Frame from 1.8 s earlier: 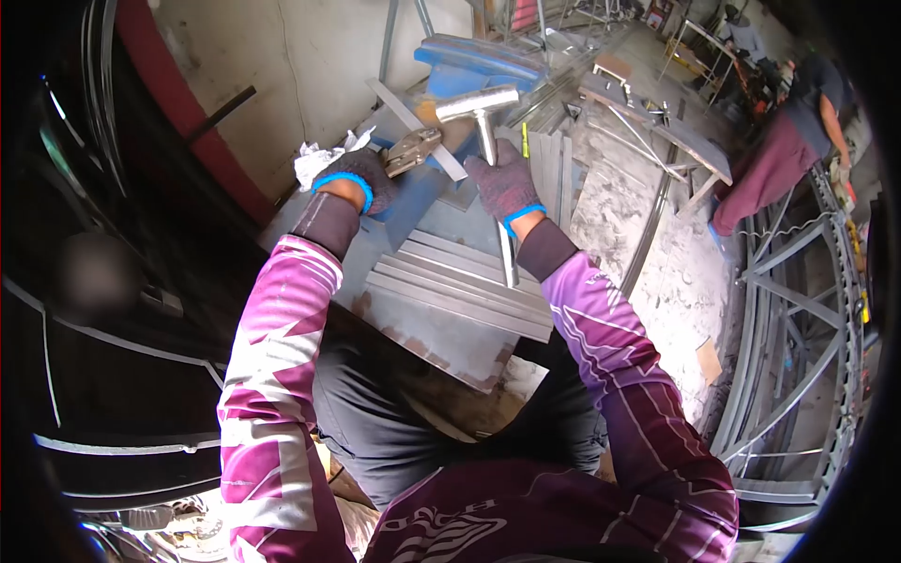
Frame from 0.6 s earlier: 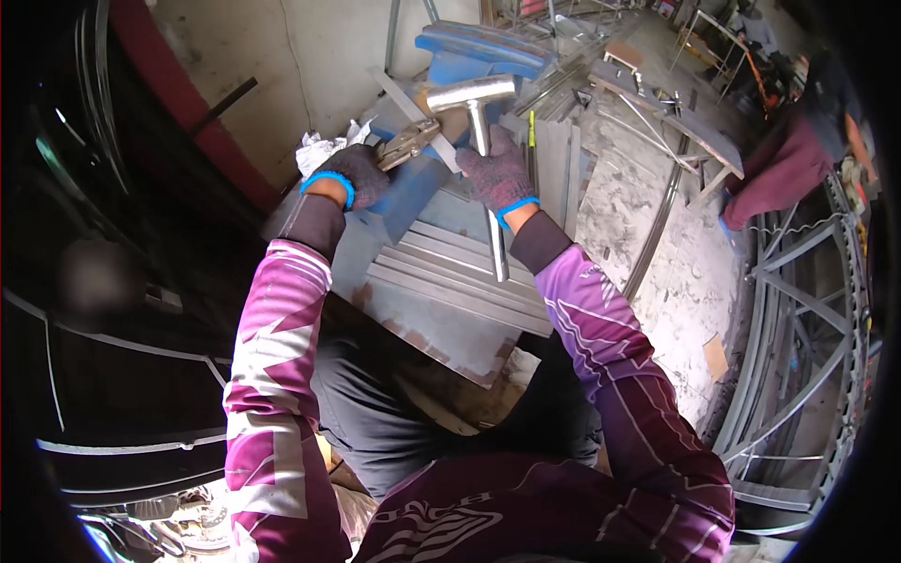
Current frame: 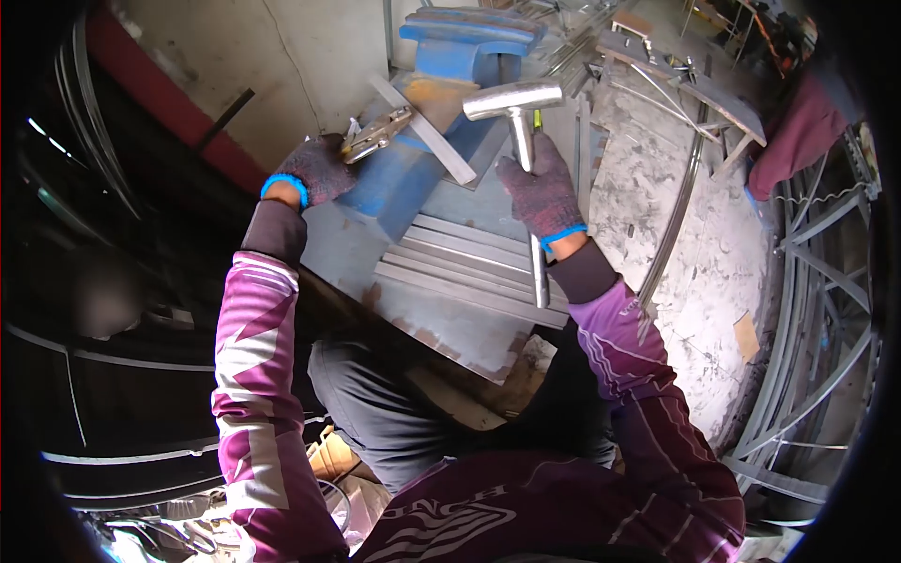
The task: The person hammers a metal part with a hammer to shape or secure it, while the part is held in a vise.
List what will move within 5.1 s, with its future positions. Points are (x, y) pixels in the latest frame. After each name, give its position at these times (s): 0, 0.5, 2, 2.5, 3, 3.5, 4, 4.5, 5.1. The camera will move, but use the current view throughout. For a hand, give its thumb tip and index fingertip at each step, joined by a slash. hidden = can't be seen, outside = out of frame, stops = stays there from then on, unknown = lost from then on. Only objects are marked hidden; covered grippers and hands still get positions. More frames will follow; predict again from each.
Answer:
steel T-shaped hammer: (522, 141) (484, 146) (522, 166) (521, 167) (520, 168) (532, 128) (531, 155) (530, 162) (470, 90)
locking pliers: (373, 135) (371, 122) (384, 131) (387, 132) (386, 131) (392, 127) (390, 133) (393, 132) (397, 128)
flat metal strip: (425, 129) (427, 131) (441, 148) stops
left hand: (347, 172)/(342, 154) (342, 158)/(336, 143) (350, 172)/(346, 158) (356, 176)/(348, 165) (356, 173)/(348, 164) (354, 159)/(355, 149) (359, 178)/(354, 169) (363, 178)/(355, 169) (359, 158)/(363, 141)
right hand: (502, 163)/(515, 154) (461, 173)/(478, 167) (490, 186)/(508, 184) (487, 187)/(507, 184) (485, 188)/(504, 188) (519, 147)/(539, 136) (512, 174)/(523, 169) (508, 181)/(518, 178) (468, 106)/(482, 84)

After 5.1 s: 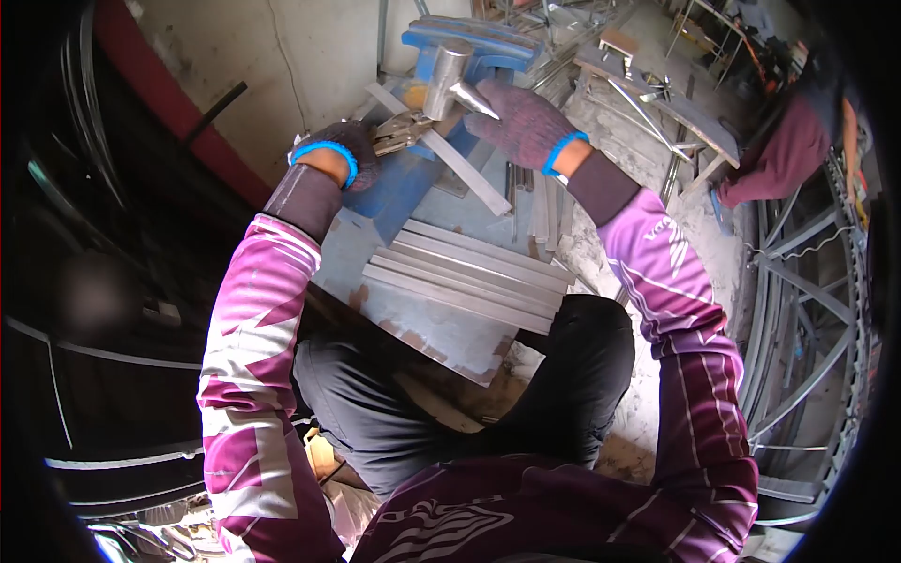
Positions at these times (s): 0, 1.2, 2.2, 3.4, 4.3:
steel T-shaped hammer: (476, 101) (500, 173) (509, 200) (511, 133) (499, 154)
flat metal strip: (442, 149) (443, 154) (459, 179) stops
left hand: (360, 159)/(363, 143) (367, 169)/(351, 161) (363, 153)/(356, 137) (364, 144)/(361, 136) (369, 149)/(367, 139)
right hand: (473, 117)/(487, 97) (481, 193)/(493, 172) (494, 222)/(500, 203) (498, 148)/(505, 130) (483, 171)/(484, 143)

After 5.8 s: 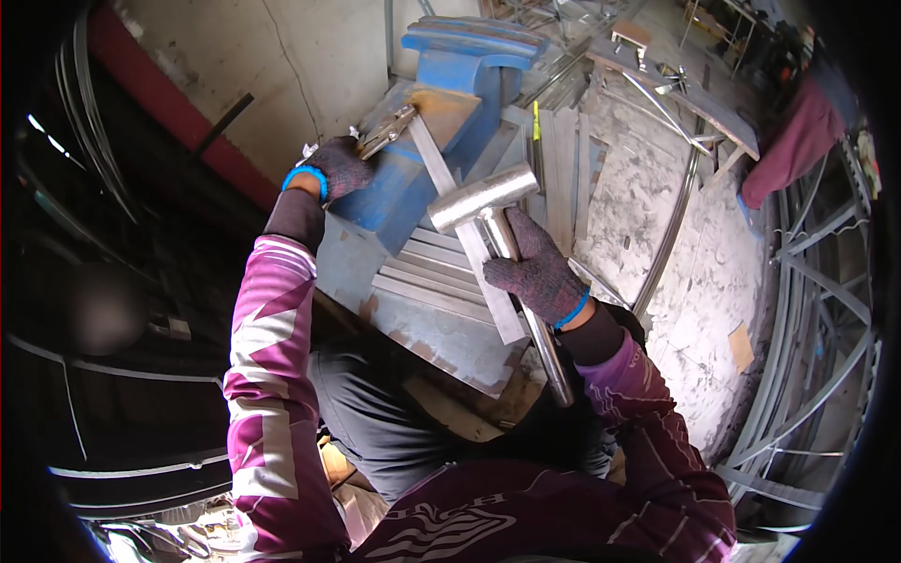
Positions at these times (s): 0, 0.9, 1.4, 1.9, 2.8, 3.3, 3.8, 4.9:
steel T-shaped hammer: (503, 239) (502, 236) (494, 115) (427, 83) (527, 197) (586, 146) (569, 149) (537, 196)
flat metal strip: (467, 229) (464, 229) (470, 225) (470, 218) (491, 225) (570, 192) hidden hidden
left hand: (364, 176)/(356, 157) (363, 161)/(356, 151) (354, 156)/(354, 145) (359, 160)/(358, 145) (365, 163)/(357, 153) (369, 162)/(361, 149) (368, 166)/(362, 147) (375, 170)/(365, 148)
right hand: (488, 268)/(485, 222) (487, 261)/(488, 228) (474, 135)/(485, 111) (419, 93)/(431, 68) (500, 222)/(512, 190) (563, 163)/(574, 148) (553, 170)/(564, 154) (587, 315)/(573, 284)

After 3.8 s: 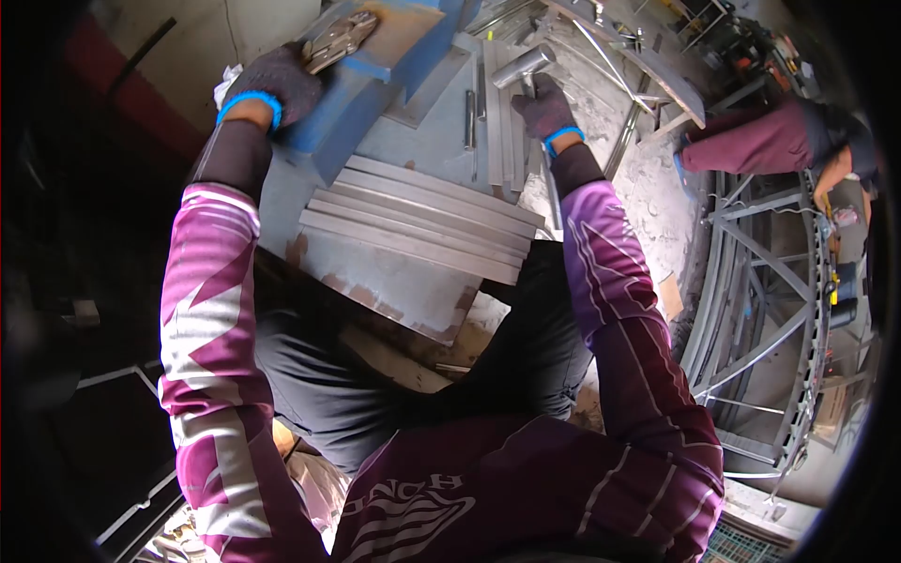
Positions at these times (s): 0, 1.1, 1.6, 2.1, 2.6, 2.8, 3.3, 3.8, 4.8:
steel T-shaped hammer: (528, 82) (489, 126) stops
flat metal strip: (428, 208) (428, 208) (428, 208) (433, 229) (417, 215) (423, 205) (441, 210) stops
right hand: (511, 100)/(523, 86) (546, 254)/(533, 221) (540, 249)/(528, 231) (515, 261)/(518, 245) (494, 254)/(501, 244) (501, 246)/(504, 239) (479, 149)/(488, 141) (464, 149)/(462, 142) (460, 141)/(477, 141)

